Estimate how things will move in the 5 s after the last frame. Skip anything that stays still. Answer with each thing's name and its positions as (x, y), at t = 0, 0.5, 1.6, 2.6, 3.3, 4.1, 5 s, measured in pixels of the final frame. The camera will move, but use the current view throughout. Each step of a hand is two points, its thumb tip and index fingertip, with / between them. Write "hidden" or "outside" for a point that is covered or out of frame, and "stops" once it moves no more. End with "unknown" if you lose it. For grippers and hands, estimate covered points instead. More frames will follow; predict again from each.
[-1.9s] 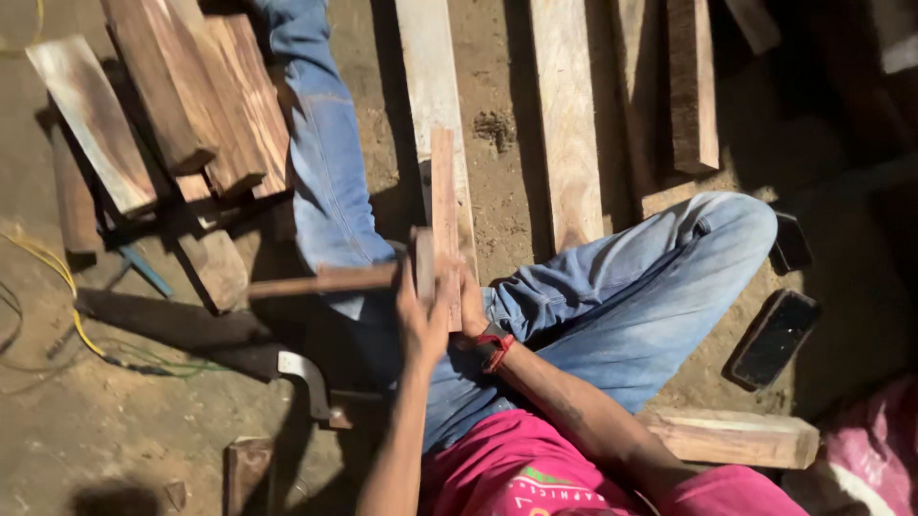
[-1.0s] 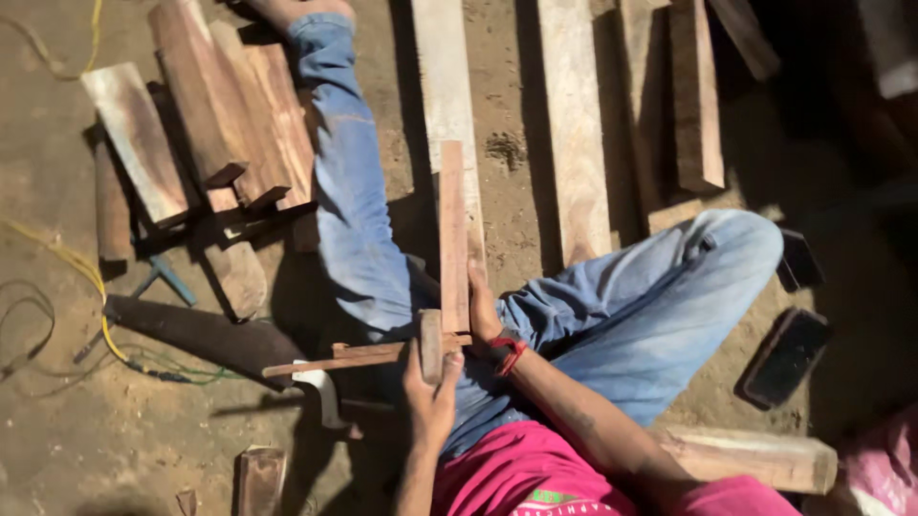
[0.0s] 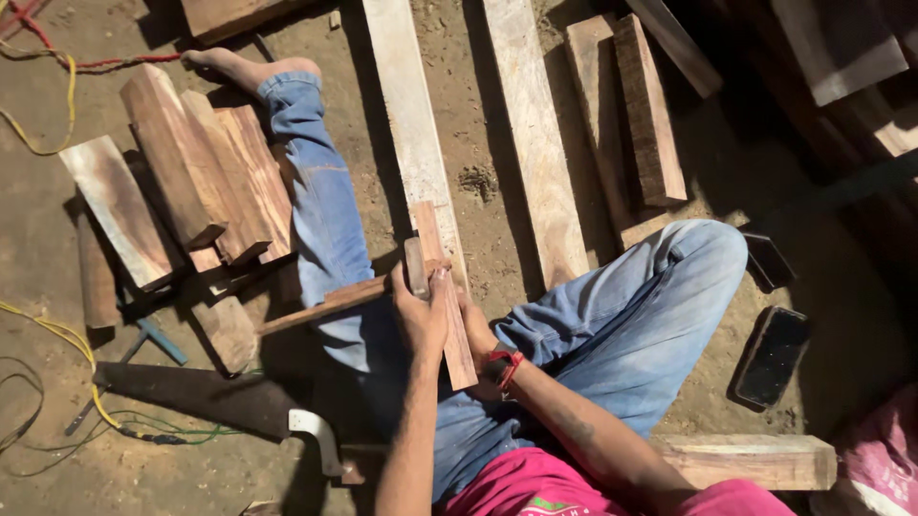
wooden marking gauge: (390, 282) (384, 233) (380, 215) (385, 214) (378, 201) (347, 318) (389, 303)
short reddish wooden board: (446, 297) (448, 317) (442, 309) (447, 305) (442, 295) (427, 261) (437, 279)
left hand: (441, 273)/(412, 258) (435, 216)/(408, 199) (435, 196)/(406, 178) (436, 203)/(399, 175) (427, 179)/(393, 161) (385, 313)/(366, 289) (442, 303)/(417, 276)
right hand: (454, 287)/(427, 292) (457, 303)/(428, 319) (455, 296)/(425, 316) (452, 291)/(426, 306) (453, 289)/(428, 303) (451, 238)/(456, 224) (447, 295)/(422, 302)

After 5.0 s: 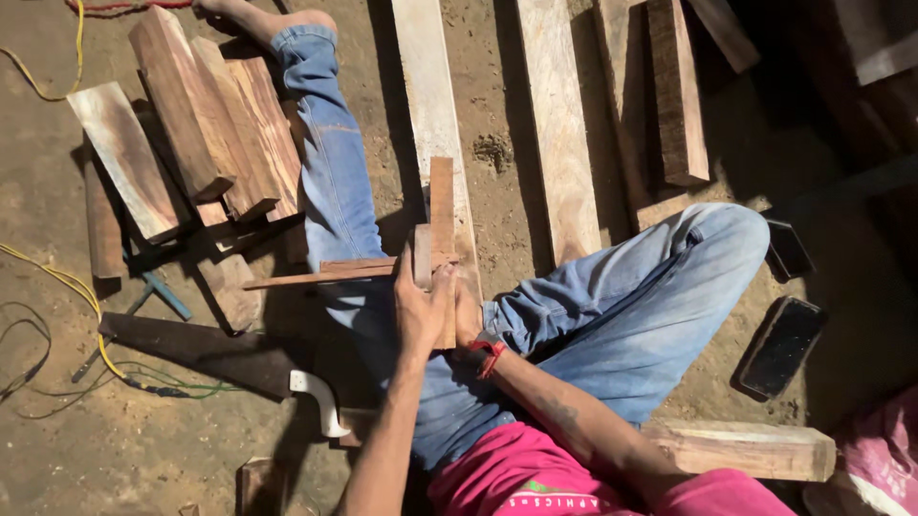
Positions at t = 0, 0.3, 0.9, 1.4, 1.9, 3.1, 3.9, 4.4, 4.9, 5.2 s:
wooden marking gauge: (394, 267) (395, 339) (391, 271) (398, 323) (396, 341) (400, 268) (395, 199) (402, 203) (399, 178) (393, 254)
short reddish wooden board: (443, 249) (442, 255) (441, 243) (443, 246) (443, 245) (450, 282) (449, 300) (462, 305) (459, 290) (466, 274)
left hand: (448, 270)/(424, 242) (450, 328)/(420, 296) (448, 272)/(410, 232) (450, 320)/(418, 281) (450, 345)/(415, 308) (460, 270)/(433, 246) (443, 197)/(416, 179) (456, 198)/(429, 168) (452, 163)/(418, 134) (456, 245)/(399, 227)
right hand: (453, 266)/(427, 272) (441, 276)/(428, 278) (450, 255)/(427, 265) (444, 271)/(427, 273) (451, 261)/(428, 279) (460, 246)/(436, 251) (462, 259)/(434, 260) (464, 255)/(445, 256) (462, 252)/(440, 257) (460, 239)/(439, 246)

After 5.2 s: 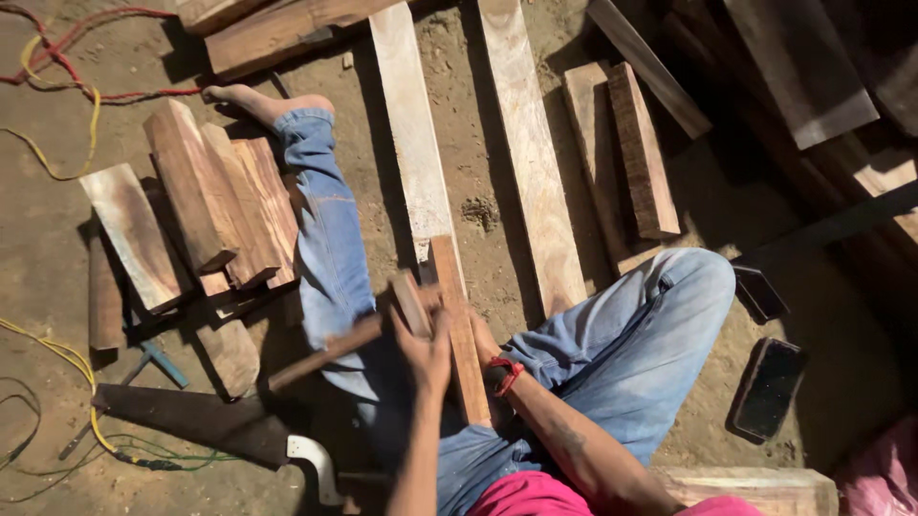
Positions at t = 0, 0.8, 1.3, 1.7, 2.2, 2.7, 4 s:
wooden marking gauge: (390, 318) (99, 253) (83, 269) (366, 309) (360, 350) (400, 360) (444, 355)
short reddish wooden board: (460, 330) (159, 196) (154, 254) stops
short tan wooden board: (644, 151) (644, 151) (645, 149) (554, 214) (505, 300) (480, 283) (487, 295)
left hand: (450, 307)/(395, 291) (201, 242)/(95, 230) (122, 246)/(106, 240) (424, 311)/(378, 274) (414, 344)/(376, 314) (445, 362)/(421, 335) (499, 343)/(470, 303)
right hand: (453, 297)/(433, 304) (670, 181)/(704, 166) (635, 181)/(670, 180) (553, 289)/(606, 248) (559, 325)/(494, 332) (501, 308)/(465, 316) (496, 329)/(494, 305)

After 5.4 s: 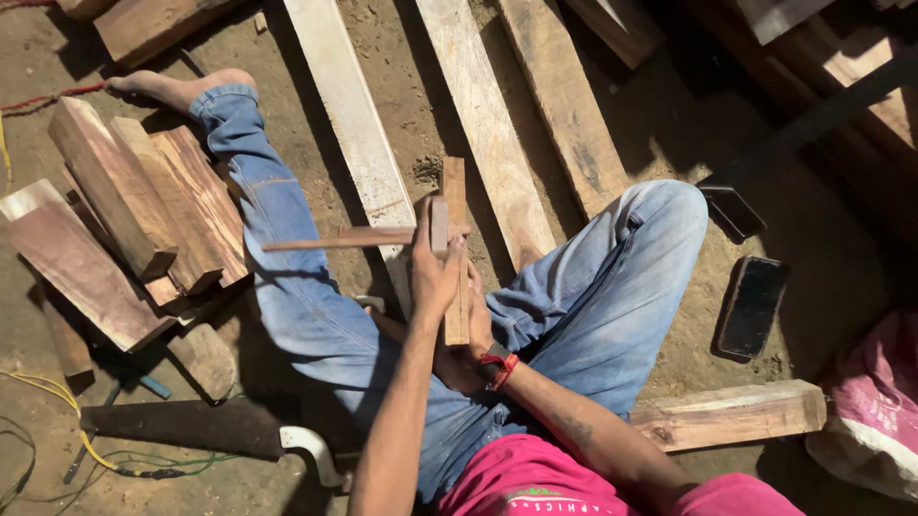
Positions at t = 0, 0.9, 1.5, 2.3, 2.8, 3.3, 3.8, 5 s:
wooden marking gauge: (410, 235) (358, 315) (343, 280) (351, 305) (331, 243) (351, 232) (347, 226) (322, 233)
short tan wooden board: (456, 252) (419, 306) (406, 320) (410, 326) (414, 320) (423, 328) (421, 330) (415, 318)
left hand: (461, 242)/(429, 200) (418, 308)/(376, 286) (389, 267)/(356, 251) (400, 275)/(363, 254) (374, 223)/(355, 209) (390, 227)/(356, 197) (396, 223)/(360, 196) (371, 214)/(344, 198)
right hand: (461, 277)/(461, 250) (427, 280)/(397, 289) (400, 343)/(410, 278) (405, 353)/(412, 281) (417, 295)/(409, 273) (431, 302)/(410, 310) (431, 315)/(412, 312) (426, 288)/(397, 300)

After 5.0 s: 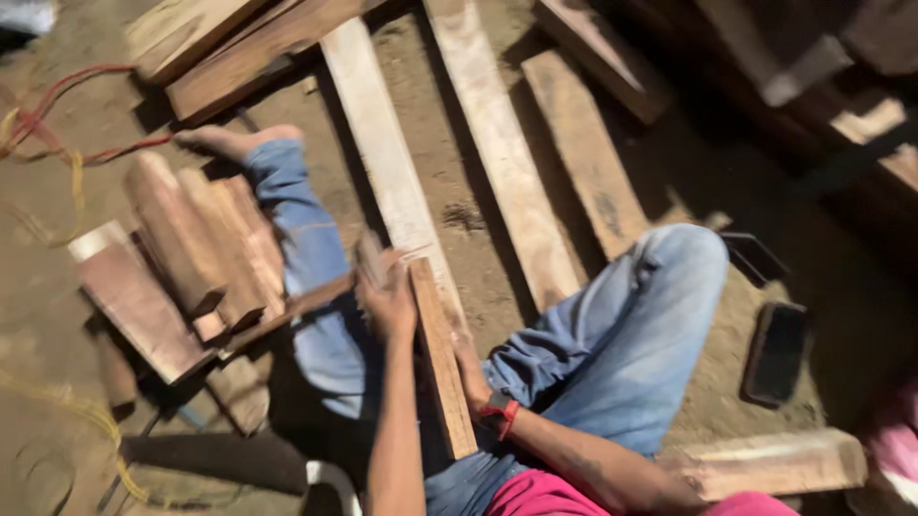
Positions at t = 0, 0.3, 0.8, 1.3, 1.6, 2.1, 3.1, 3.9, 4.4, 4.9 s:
wooden marking gauge: (359, 277) (390, 373) (355, 359) (420, 348) (421, 378) (422, 323) (420, 305) (428, 302) (417, 386) (389, 360)
short tan wooden board: (442, 358) (442, 344) (474, 313) (465, 281) (458, 293) (463, 292) (461, 289) (466, 288) (465, 287) (439, 340)
left hand: (404, 258)/(379, 244) (459, 370)/(416, 347) (405, 356)/(374, 324) (473, 351)/(449, 327) (470, 371)/(440, 348) (474, 320)/(437, 295) (470, 306)/(436, 272) (475, 302)/(444, 271) (467, 377)/(431, 350) (445, 353)/(406, 333)
right hand: (454, 328)/(425, 339) (463, 327)/(440, 318) (483, 250)/(445, 273) (497, 302)/(470, 300) (480, 310)/(453, 323) (482, 316)/(458, 317) (478, 310)/(453, 309) (473, 315)/(451, 316) (480, 317)/(456, 328) (465, 332)/(437, 333)

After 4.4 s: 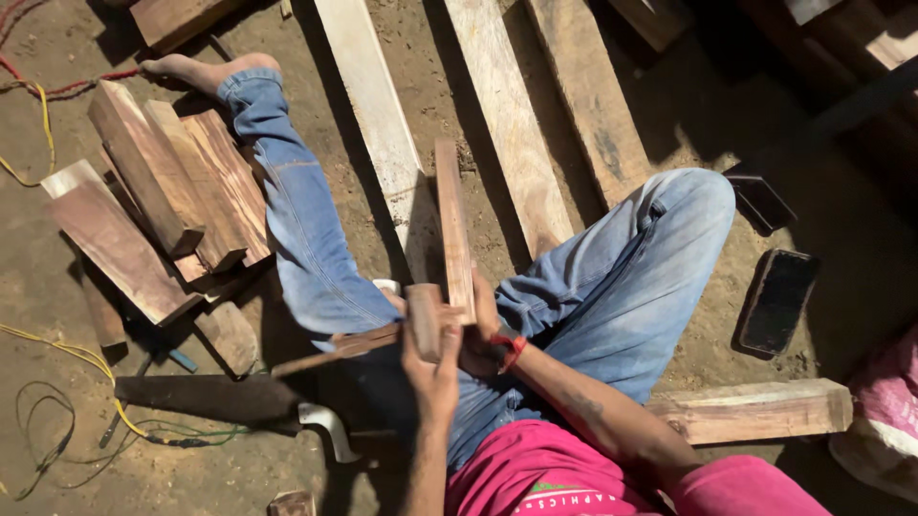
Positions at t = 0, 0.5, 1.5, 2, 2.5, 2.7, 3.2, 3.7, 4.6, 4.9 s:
wooden marking gauge: (402, 328) (374, 303) (369, 223) (370, 202) (360, 205) (361, 198) (369, 251) (342, 255) (72, 257) (285, 300)
short tan wooden board: (455, 232) (428, 286) (433, 310) (430, 307) (426, 298) (426, 299) (433, 304) (427, 286) (107, 185) (103, 183)
short brown wooden board: (653, 20) (653, 20) (653, 20) (653, 20) (653, 20) (653, 20) (653, 20) (653, 20) (653, 20) outside
left hand: (452, 319)/(417, 293) (431, 296)/(392, 277) (415, 214)/(381, 194) (417, 192)/(384, 174) (409, 196)/(366, 168) (412, 195)/(369, 162) (421, 243)/(382, 210) (398, 242)/(353, 223) (151, 239)/(45, 256) (330, 282)/(267, 272)
right hand: (470, 263)/(445, 274) (454, 277)/(426, 279) (439, 286)/(415, 295) (438, 281)/(411, 288) (430, 274)/(403, 283) (431, 274)/(403, 286) (437, 281)/(408, 288) (435, 257)/(410, 263) (579, 129)/(634, 82) (625, 49)/outside

